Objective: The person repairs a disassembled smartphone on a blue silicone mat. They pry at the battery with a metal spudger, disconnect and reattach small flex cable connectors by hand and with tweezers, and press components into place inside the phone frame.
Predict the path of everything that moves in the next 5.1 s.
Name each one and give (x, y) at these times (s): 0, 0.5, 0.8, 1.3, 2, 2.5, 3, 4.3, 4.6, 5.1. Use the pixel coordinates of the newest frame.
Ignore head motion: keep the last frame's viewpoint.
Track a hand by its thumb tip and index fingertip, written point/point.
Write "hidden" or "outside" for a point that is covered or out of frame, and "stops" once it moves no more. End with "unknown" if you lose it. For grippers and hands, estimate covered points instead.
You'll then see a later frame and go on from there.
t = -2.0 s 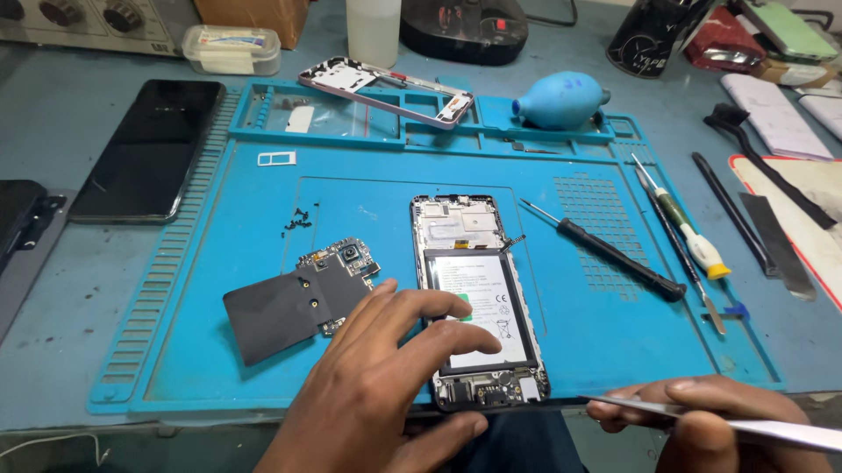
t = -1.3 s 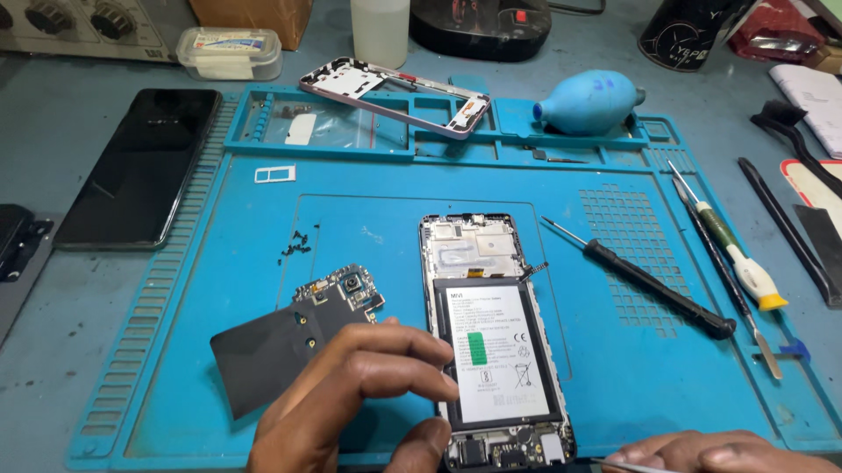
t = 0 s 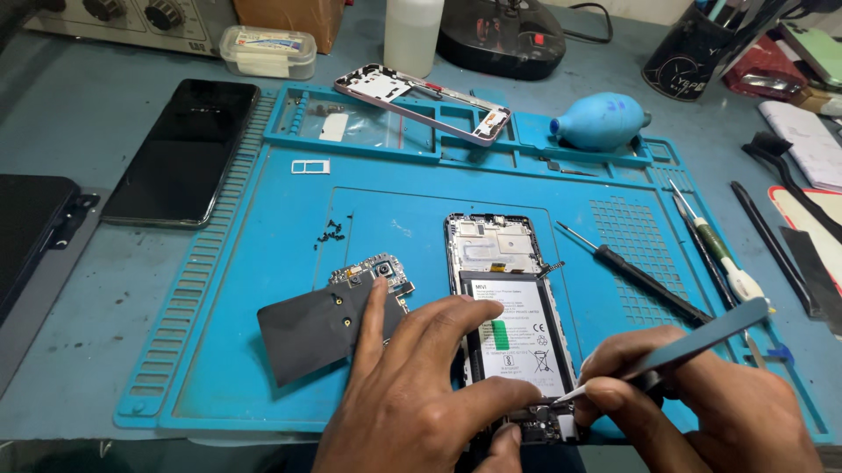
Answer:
metal tweezers: (671, 351) (519, 322) (461, 302) (416, 296) (430, 283) (708, 335) (659, 331) (591, 337) (580, 338) (464, 319)
left hand: (503, 438)/(523, 403) (489, 422)/(473, 363) (472, 394)/(435, 392) (450, 383)/(420, 387) (511, 447)/(486, 415) (533, 466)/(528, 406) (527, 458)/(529, 385) (522, 445)/(500, 415) (522, 445)/(504, 415) (509, 445)/(498, 404)
right hand: (595, 388)/(604, 369) (514, 386)/(536, 360) (490, 367)/(485, 342) (478, 367)/(465, 320) (466, 344)/(446, 301) (664, 360)/(658, 337) (625, 356)/(625, 333) (576, 384)/(578, 341) (569, 394)/(564, 354) (499, 379)/(504, 353)

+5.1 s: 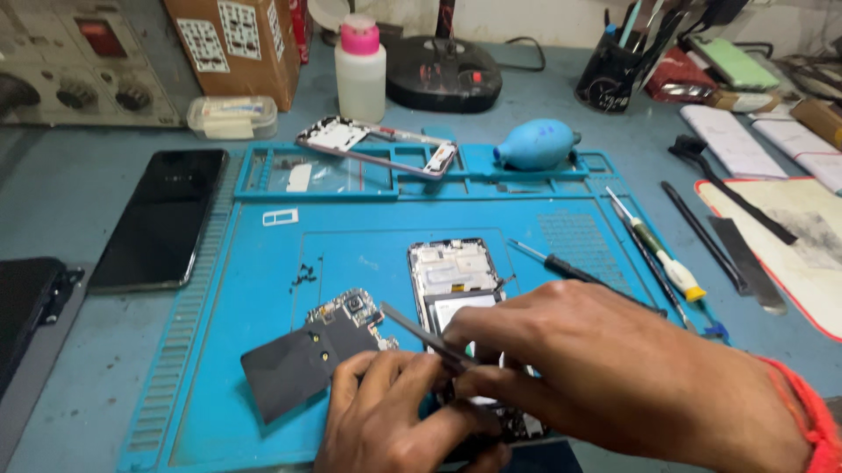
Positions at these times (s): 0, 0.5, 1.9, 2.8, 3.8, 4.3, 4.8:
metal tweezers: (434, 344) (450, 332) (535, 332) (535, 352) (590, 323) (623, 393) (619, 393)
small charging port circuit board: (516, 426) (516, 426) (516, 426) (516, 426) (517, 443) (534, 394) (533, 391)
left hand: (496, 459)/(480, 421) (495, 454)/(478, 417) (481, 441)/(468, 426) (469, 427)/(463, 417) (469, 450)/(460, 436) (487, 379)/(490, 369) (488, 397)/(491, 372)
right hand: (470, 396)/(474, 371) (465, 355)/(453, 341) (545, 363)/(551, 369) (518, 394)/(523, 394) (561, 367)/(550, 343) (539, 402)/(539, 352) (545, 386)/(540, 364)

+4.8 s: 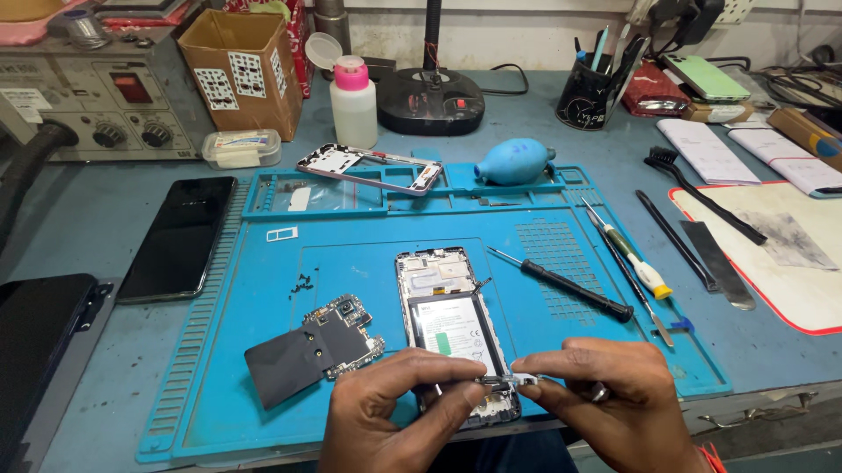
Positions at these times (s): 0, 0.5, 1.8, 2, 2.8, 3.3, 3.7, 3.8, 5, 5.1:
metal tweezers: (599, 390) (597, 387) (583, 366) (580, 368) (580, 369) (580, 369) (579, 366) (579, 367) (571, 352) (569, 352)
left hand: (474, 397)/(477, 373) (474, 401)/(475, 376) (474, 393)/(470, 355) (478, 400)/(480, 361) (479, 400)/(477, 363) (478, 395)/(480, 360) (479, 400)/(477, 362) (479, 400)/(477, 362) (485, 404)/(483, 365) (488, 406)/(486, 368)
right hand: (530, 387)/(525, 365) (532, 388)/(523, 364) (528, 399)/(539, 404) (530, 398)/(547, 405) (531, 401)/(539, 407) (532, 395)/(533, 404) (533, 397)/(530, 393) (532, 397)/(524, 395) (536, 385)/(524, 376) (534, 385)/(529, 381)

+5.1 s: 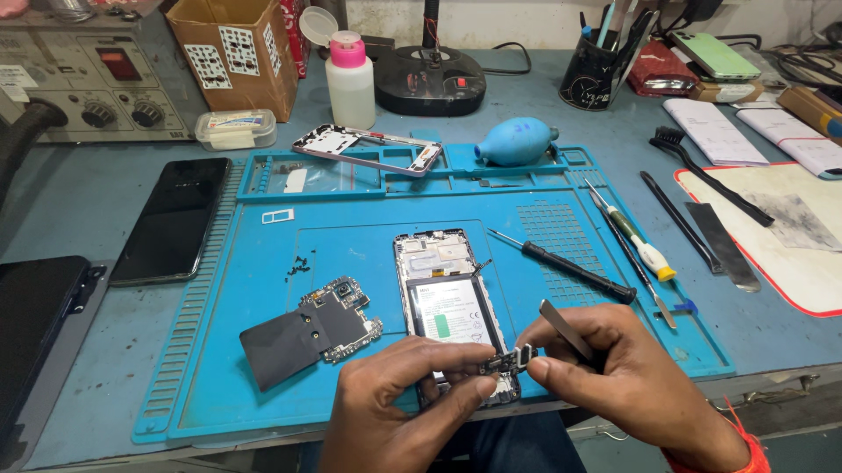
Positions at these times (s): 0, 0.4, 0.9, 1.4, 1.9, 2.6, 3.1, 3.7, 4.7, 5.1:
left hand: (489, 389)/(487, 351) (492, 389)/(488, 351) (489, 385)/(485, 351) (498, 398)/(498, 360) (483, 383)/(489, 359) (485, 384)/(492, 368) stops
right hand: (535, 368)/(530, 365) (535, 369)/(528, 375) (538, 369)/(527, 372) (539, 364)/(533, 368) (538, 370)/(519, 349) stops

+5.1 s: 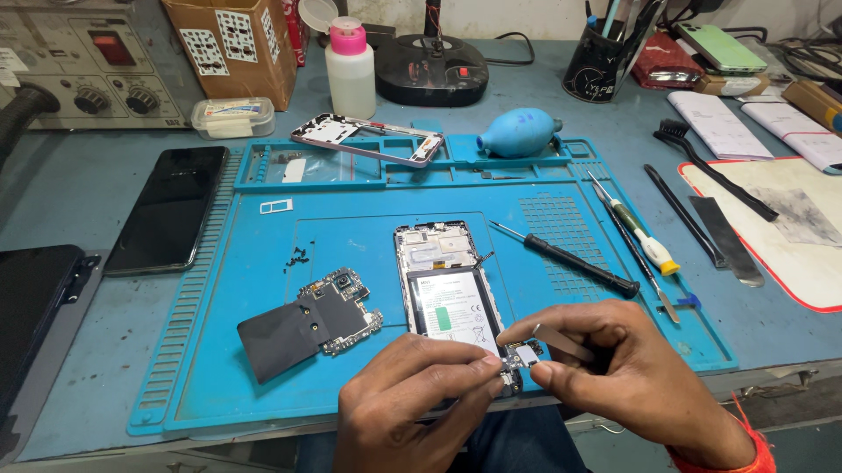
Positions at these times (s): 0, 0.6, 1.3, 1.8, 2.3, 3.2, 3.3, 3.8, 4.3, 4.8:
metal tweezers: (566, 344) (560, 361) (563, 348) (558, 333) (571, 334) (561, 350) (560, 350) (560, 353) stops
right hand: (536, 371)/(515, 342) (536, 373)/(511, 350) (537, 364)/(534, 364) (544, 355)/(543, 367) (528, 368)/(523, 331) (536, 375)/(535, 377) stops

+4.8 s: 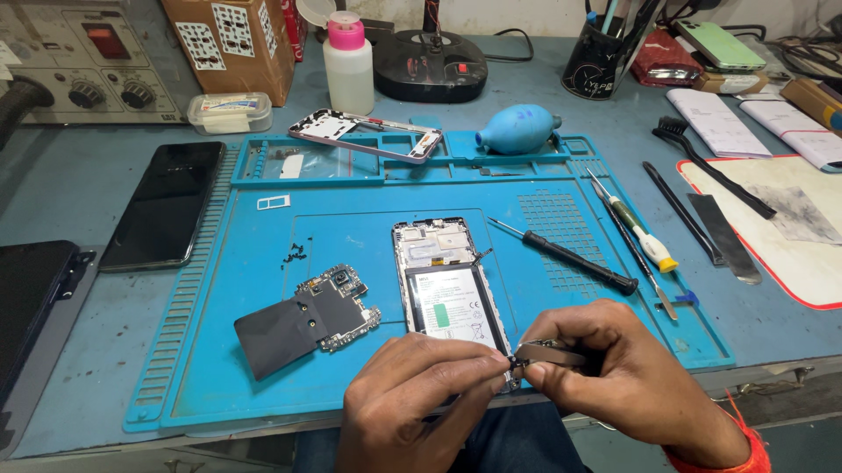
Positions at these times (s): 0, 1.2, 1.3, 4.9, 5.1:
metal tweezers: (556, 356) (624, 341) (633, 342) hidden hidden
small charging port circuit board: (517, 363) (524, 360) (528, 363) hidden (450, 297)
black cleaning brush: (713, 172) (713, 172) (713, 172) (478, 66) (528, 162)
right hand: (533, 374)/(533, 380) (556, 376)/(557, 349) (557, 379)/(559, 350) (456, 51)/(430, 56) (517, 166)/(497, 154)

